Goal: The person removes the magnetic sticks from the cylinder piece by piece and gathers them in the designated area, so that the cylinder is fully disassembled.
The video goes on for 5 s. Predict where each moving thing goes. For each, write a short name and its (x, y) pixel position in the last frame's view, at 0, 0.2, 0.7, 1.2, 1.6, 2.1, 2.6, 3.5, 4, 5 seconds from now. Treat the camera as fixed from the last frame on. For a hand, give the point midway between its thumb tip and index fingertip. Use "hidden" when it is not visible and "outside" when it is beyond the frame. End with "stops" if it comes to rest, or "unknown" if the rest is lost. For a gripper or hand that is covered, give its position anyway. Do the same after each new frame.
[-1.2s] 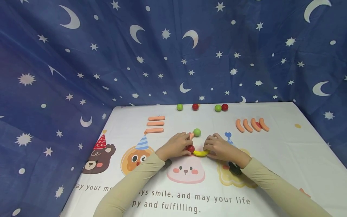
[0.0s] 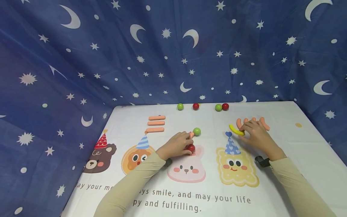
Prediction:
yellow toy banana: (236, 131) (246, 125) (267, 118) (271, 122) stops
small red ball: (191, 148) (191, 148) (191, 148) (191, 148) (191, 148) (191, 149) (191, 148) (191, 148) (191, 150) (199, 148)
small green ball: (197, 131) (197, 131) (197, 131) (197, 131) (197, 131) (197, 131) (197, 131) (197, 131) (197, 131) (186, 140)
curved pink toy sausage: (191, 136) (191, 136) (191, 136) (191, 136) (191, 136) (191, 136) (191, 135) (189, 140) (189, 140) (191, 151)
left hand: (191, 150) (191, 150) (191, 150) (191, 150) (190, 150) (190, 150) (190, 150) (189, 139) (189, 139) (187, 151)
right hand: (240, 135) (250, 129) (270, 124) (275, 125) (274, 128) (274, 129) (260, 127) (198, 148) (192, 150) (199, 148)

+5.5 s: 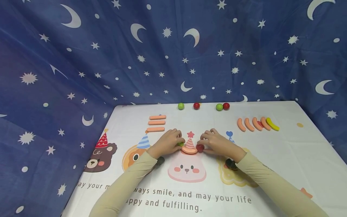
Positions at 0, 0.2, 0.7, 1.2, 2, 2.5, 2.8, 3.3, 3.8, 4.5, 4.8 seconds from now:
small red ball: (200, 148) (200, 147) (201, 146) (208, 141) (207, 111) stops
right hand: (200, 148) (199, 148) (200, 146) (207, 140) (207, 128) (201, 143) (197, 152) stops

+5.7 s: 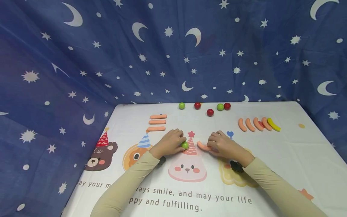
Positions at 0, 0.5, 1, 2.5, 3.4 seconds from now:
curved pink toy sausage: (204, 147) (221, 133) (251, 124) (280, 123) (278, 123)
right hand: (208, 149) (226, 138) (253, 128) (284, 129) (283, 128)

